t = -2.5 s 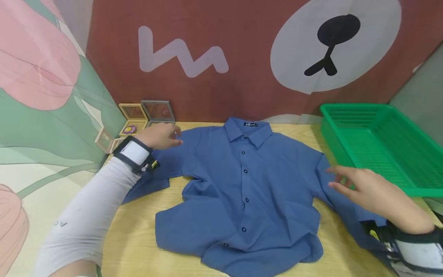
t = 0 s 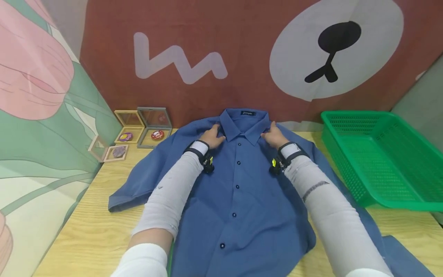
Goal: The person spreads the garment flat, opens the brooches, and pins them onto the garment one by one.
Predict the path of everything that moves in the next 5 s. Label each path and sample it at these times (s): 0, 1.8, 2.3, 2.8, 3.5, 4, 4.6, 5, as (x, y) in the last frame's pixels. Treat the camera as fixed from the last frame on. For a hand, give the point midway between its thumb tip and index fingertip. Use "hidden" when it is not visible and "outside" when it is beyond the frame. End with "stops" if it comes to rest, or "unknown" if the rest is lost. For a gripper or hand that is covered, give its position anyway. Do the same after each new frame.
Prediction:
blue button-up shirt: hidden (248, 177) (243, 193) (246, 194) (244, 200) stops

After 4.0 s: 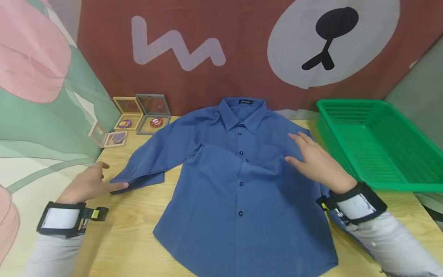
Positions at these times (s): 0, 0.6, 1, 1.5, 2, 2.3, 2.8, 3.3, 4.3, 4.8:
left hand: (120, 176) (118, 193) (121, 188) (97, 172) (76, 163) (89, 182) (160, 174) (228, 149) (233, 164) (233, 163)
right hand: (289, 147) (237, 129) (234, 143) (235, 141) (237, 138) (238, 138) (241, 141) (267, 136) unknown

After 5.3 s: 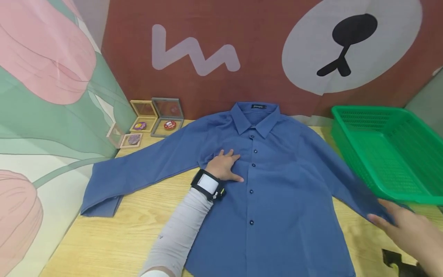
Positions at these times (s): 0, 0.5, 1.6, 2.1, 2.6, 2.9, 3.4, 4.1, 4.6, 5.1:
left hand: (244, 167) (244, 168) (243, 161) (234, 152) (212, 138) (202, 132) (189, 122) (175, 121) (175, 123) (173, 126)
right hand: (377, 209) (299, 150) (259, 167) stops

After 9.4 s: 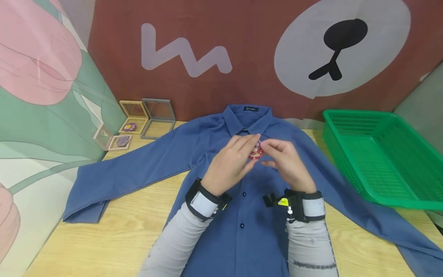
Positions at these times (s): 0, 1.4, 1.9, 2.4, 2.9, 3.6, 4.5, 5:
round red brooch with white back: (256, 150) (252, 150) (247, 149) (246, 148) (246, 143) (242, 150) (240, 148) (241, 144)
left hand: (260, 149) (255, 154) (250, 154) (245, 154) (243, 149) (243, 142) (243, 143) (239, 140)
right hand: (260, 146) (256, 146) (253, 148) (253, 148) (252, 149) (248, 154) (236, 158) (241, 153)

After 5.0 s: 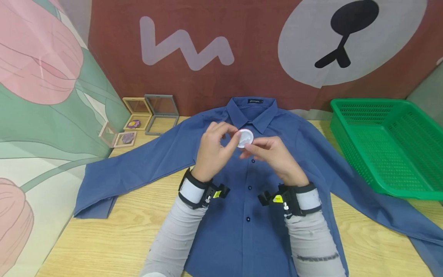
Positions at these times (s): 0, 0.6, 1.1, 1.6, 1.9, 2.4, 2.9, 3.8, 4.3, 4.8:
round red brooch with white back: (244, 138) (239, 150) (240, 148) (239, 143) (239, 138) (243, 132) (246, 135) (246, 138) stops
right hand: (244, 148) (243, 159) (234, 159) (233, 154) (238, 147) (251, 136) (254, 135) (247, 138) stops

